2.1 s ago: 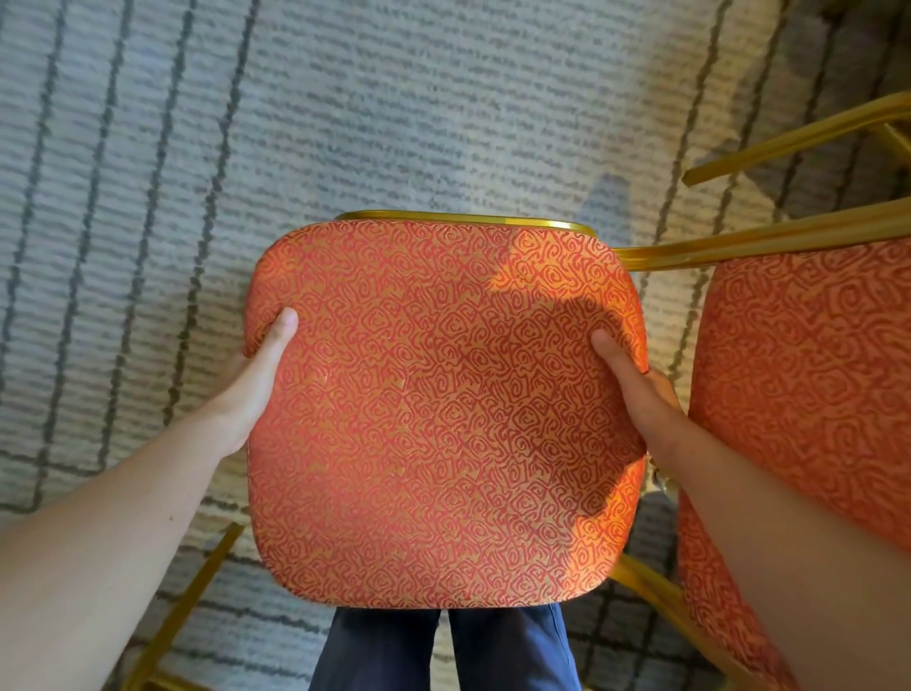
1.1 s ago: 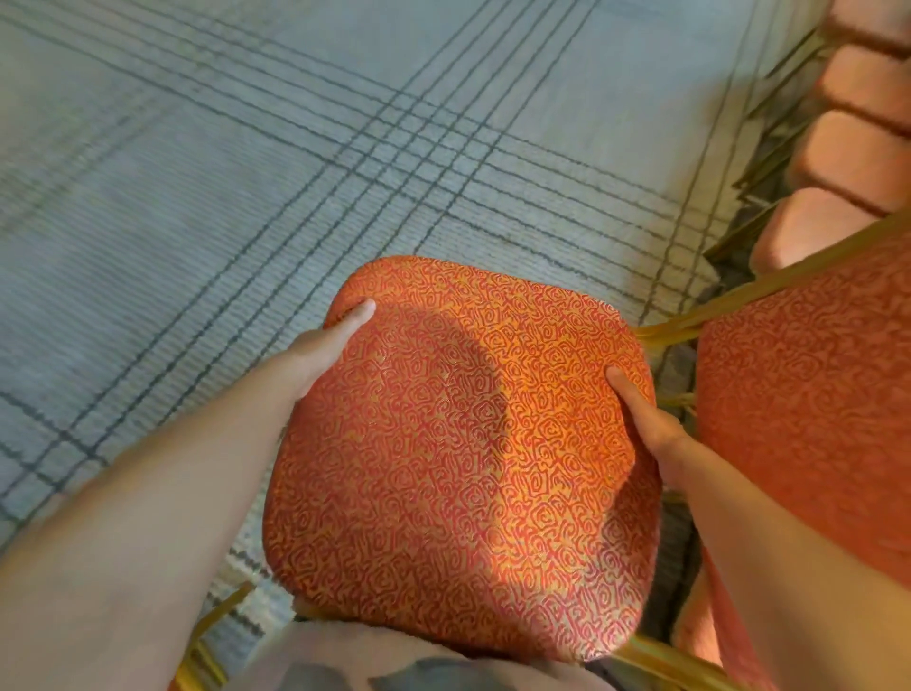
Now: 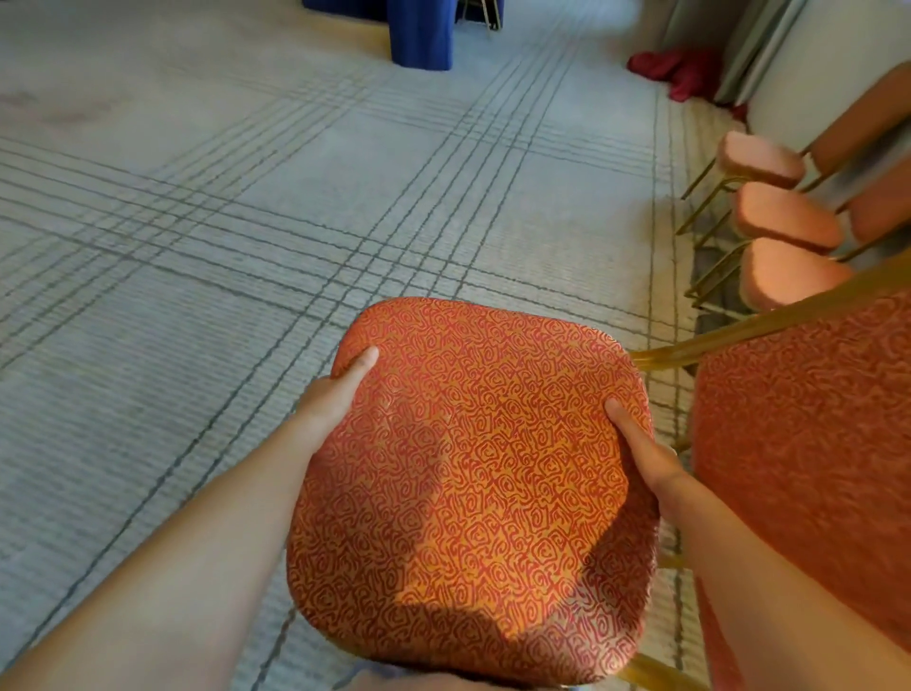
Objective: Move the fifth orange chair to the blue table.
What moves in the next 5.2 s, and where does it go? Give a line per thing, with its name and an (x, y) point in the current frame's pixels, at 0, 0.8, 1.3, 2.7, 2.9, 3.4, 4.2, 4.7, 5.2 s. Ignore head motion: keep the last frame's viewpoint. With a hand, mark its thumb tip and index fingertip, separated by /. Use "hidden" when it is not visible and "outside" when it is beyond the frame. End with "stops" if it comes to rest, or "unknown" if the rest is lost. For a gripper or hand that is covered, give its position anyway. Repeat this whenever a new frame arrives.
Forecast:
orange chair with gold frame: (505, 477) (501, 227) (484, 156) (510, 33) (509, 16) (515, 3) outside outside outside
left hand: (375, 344)/(364, 383) (424, 140)/(407, 189) (431, 89)/(419, 130) outside/(468, 21) outside/(470, 4) outside outside outside outside
right hand: (605, 403)/(597, 437) (566, 176)/(566, 220) (534, 127)/(535, 168) (543, 12)/(543, 45) outside/(541, 28) outside/(544, 10) outside outside outside

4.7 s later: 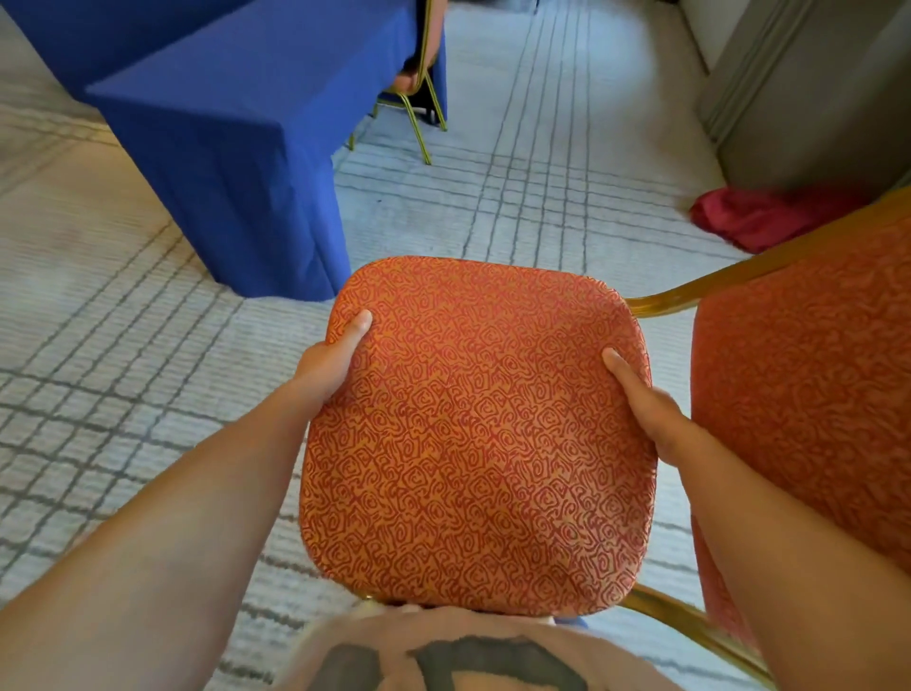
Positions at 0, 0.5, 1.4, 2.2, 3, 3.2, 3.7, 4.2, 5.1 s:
orange chair with gold frame: (510, 432) (478, 256) (480, 81) (470, 47) (467, 122) (465, 133) (465, 140) (473, 140) (473, 140)
left hand: (367, 308)/(358, 347) (389, 154)/(376, 193) (422, 8)/(411, 46) outside/(419, 22) (434, 78)/(428, 95) (435, 90)/(428, 107) (431, 102)/(426, 115) (440, 88)/(434, 98) (477, 20)/(477, 29)
right hand: (607, 344)/(604, 379) (546, 191)/(549, 243) (524, 24)/(529, 74) (500, 5)/(506, 41) (496, 96)/(499, 114) (493, 108)/(496, 126) (492, 114)/(496, 131) (485, 89)/(496, 100) (509, 17)/(518, 23)

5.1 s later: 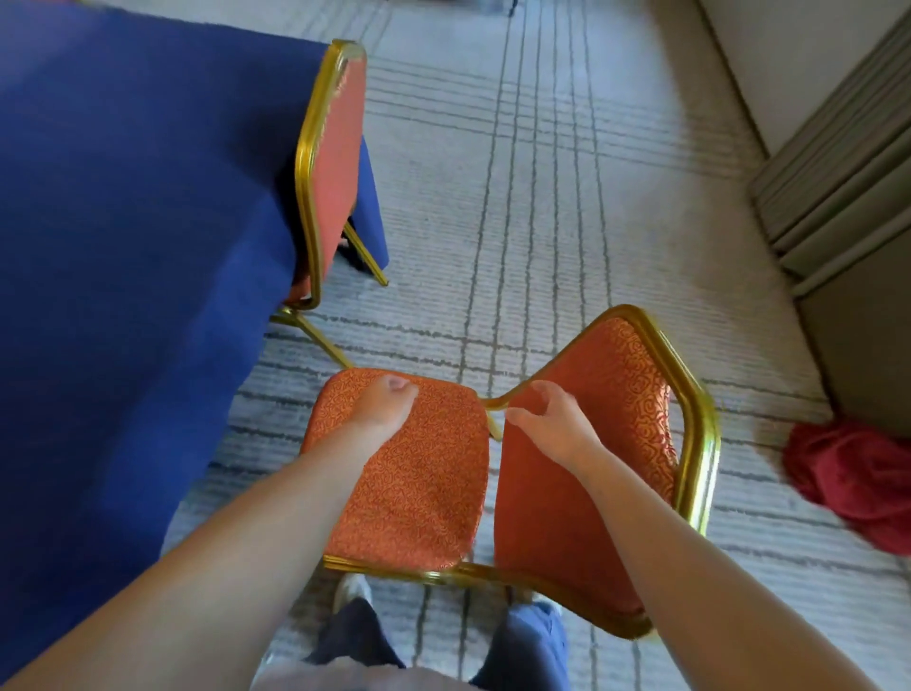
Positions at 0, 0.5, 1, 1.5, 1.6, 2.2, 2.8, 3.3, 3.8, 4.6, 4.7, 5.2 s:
orange chair with gold frame: (434, 470) (434, 470) (434, 470) (434, 470) (426, 459) (423, 459) (426, 458) (423, 456) (352, 422) (281, 346) (274, 344) (240, 329)
left hand: (414, 389)/(415, 394) (477, 431)/(470, 428) (506, 491)/(517, 511) (526, 517)/(530, 529) (540, 525)/(533, 544) (536, 525)/(532, 572) (531, 521)/(550, 565) (513, 525)/(519, 580) (413, 490)/(423, 541) (186, 390)/(174, 434) (182, 387)/(173, 431) (154, 377)/(154, 421)
right hand: (505, 413)/(528, 391) (545, 416)/(542, 374) (559, 433)/(539, 392) (552, 415)/(525, 396) (558, 410)/(535, 394) (541, 396)/(538, 372) (535, 398)/(549, 381) (527, 384)/(546, 364) (439, 358)/(472, 346) (258, 278)/(276, 279) (248, 278)/(269, 279) (201, 289)/(225, 286)

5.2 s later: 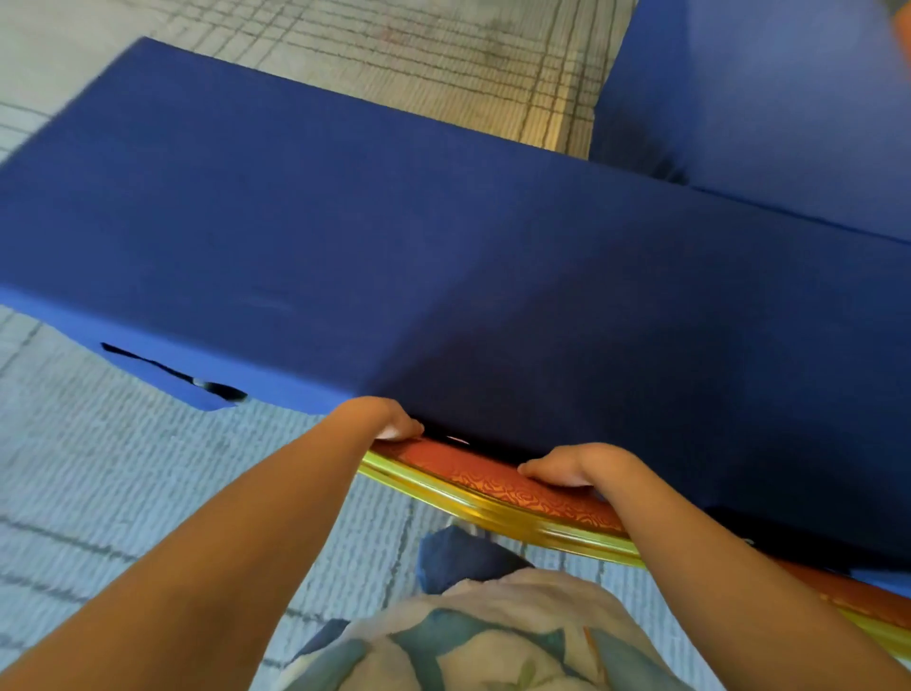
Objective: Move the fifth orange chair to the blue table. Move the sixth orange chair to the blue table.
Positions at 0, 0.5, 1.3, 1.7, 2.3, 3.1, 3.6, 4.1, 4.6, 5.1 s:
orange chair with gold frame: (491, 484) (426, 538) (426, 538) hidden hidden hidden hidden hidden hidden hidden
left hand: (421, 422)/(390, 418) (307, 445)/(291, 458) outside outside outside outside outside unknown
right hand: (520, 458)/(541, 468) (405, 435)/(439, 437) outside outside outside outside outside outside outside outside

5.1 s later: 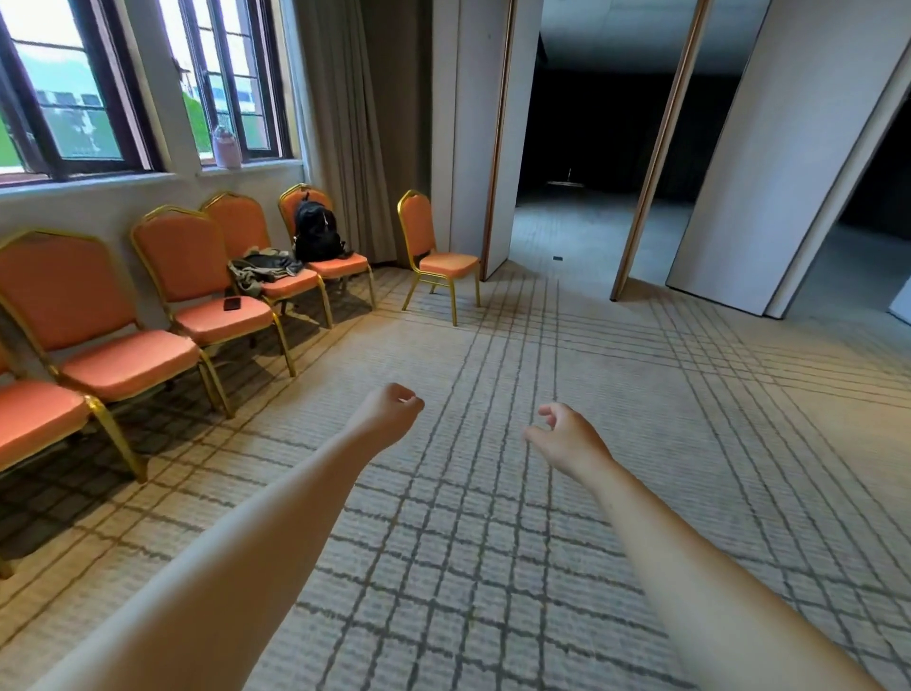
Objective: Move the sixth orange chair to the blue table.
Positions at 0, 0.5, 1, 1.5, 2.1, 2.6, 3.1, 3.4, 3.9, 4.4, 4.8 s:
left hand: (422, 401)/(422, 410) (455, 297)/(451, 302) (474, 245)/(470, 250) (476, 220)/(476, 223) (485, 205)/(486, 208) (482, 205)/(483, 209) (478, 203)/(479, 204) (474, 204)/(475, 205) (453, 210)/(452, 214) (447, 218)/(445, 222) (454, 227)/(454, 231)
right hand: (521, 426)/(539, 407) (511, 304)/(522, 300) (517, 248)/(522, 248) (508, 223)/(512, 223) (511, 205)/(513, 205) (503, 201)/(505, 201) (496, 197)/(495, 198) (485, 197)/(482, 198) (459, 200)/(454, 202) (439, 211)/(433, 215) (433, 220)/(428, 225)

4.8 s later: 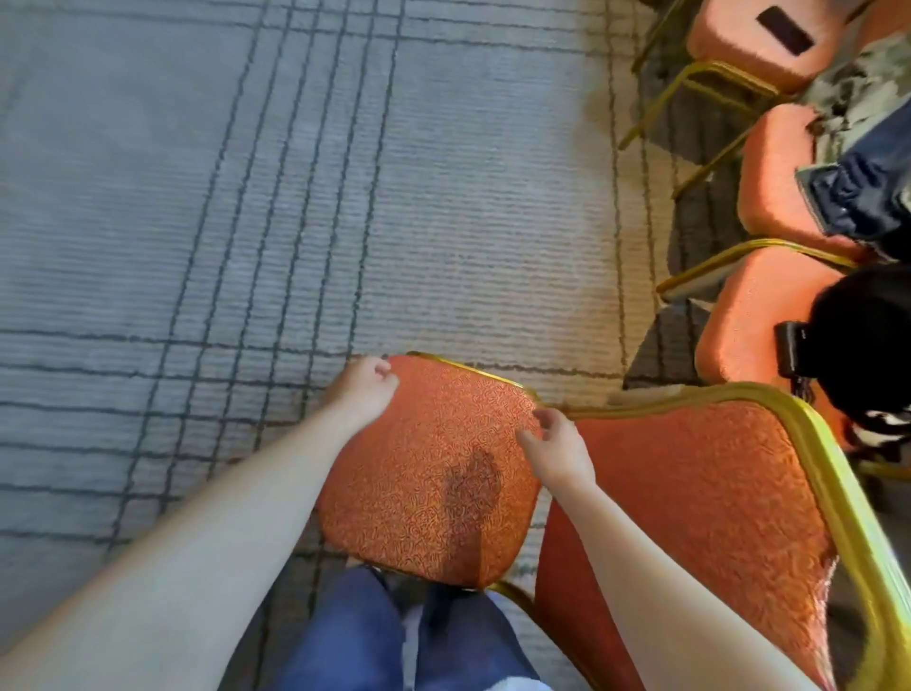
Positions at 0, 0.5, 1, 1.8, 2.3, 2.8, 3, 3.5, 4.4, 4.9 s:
orange chair with gold frame: (455, 470) (455, 470) (455, 470) (445, 456) (465, 439) (483, 444) (480, 450) (437, 368) outside outside
left hand: (393, 376)/(390, 371) (389, 390)/(383, 383) (382, 383)/(366, 381) (384, 379)/(365, 394) (362, 347)/(341, 376) (310, 270)/(279, 321) (290, 271)/(266, 318) (247, 205)/(241, 267) outside outside
right hand: (519, 424)/(535, 408) (515, 421)/(528, 408) (518, 431)/(546, 433) (516, 431)/(520, 453) (547, 392)/(551, 418) (638, 330)/(636, 363) (641, 334)/(624, 355) (564, 253)/(566, 298) outside outside

